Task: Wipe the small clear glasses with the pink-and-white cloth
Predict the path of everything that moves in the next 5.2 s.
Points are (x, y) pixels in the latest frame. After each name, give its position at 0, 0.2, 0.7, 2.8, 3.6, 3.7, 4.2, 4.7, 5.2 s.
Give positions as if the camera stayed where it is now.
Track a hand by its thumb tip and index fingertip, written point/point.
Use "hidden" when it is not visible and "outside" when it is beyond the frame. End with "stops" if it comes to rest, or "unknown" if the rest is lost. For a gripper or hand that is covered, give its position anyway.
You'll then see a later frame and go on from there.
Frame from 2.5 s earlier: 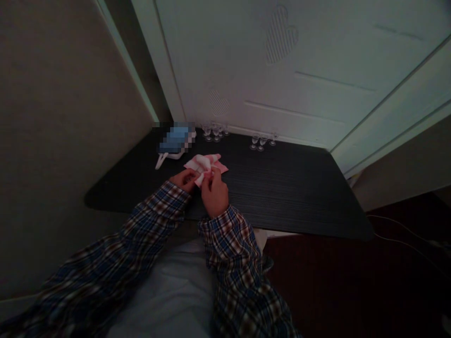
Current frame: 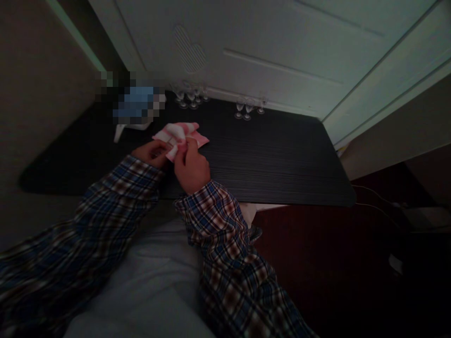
right hand: (176, 146)/(184, 141) (177, 147)/(184, 141) (178, 146)/(183, 140) (178, 146)/(184, 140) (176, 146)/(182, 141) (176, 146)/(181, 141) (178, 146)/(182, 139) (187, 146)/(186, 143) (184, 147)/(181, 140)

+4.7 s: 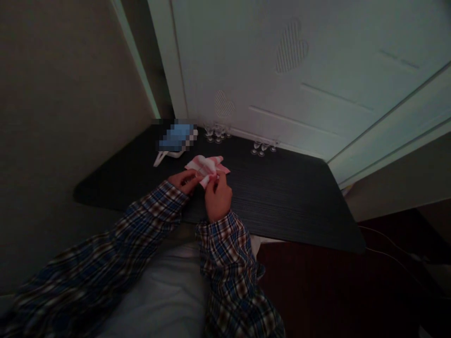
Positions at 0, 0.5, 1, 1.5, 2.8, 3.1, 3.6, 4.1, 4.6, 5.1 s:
small clear glass: (199, 176) (200, 177) (199, 175) (198, 174) (195, 174) (190, 174) stops
left hand: (203, 178)/(200, 183) (201, 181)/(201, 183) (201, 178)/(201, 183) (200, 177)/(201, 183) (200, 177)/(199, 176) stops

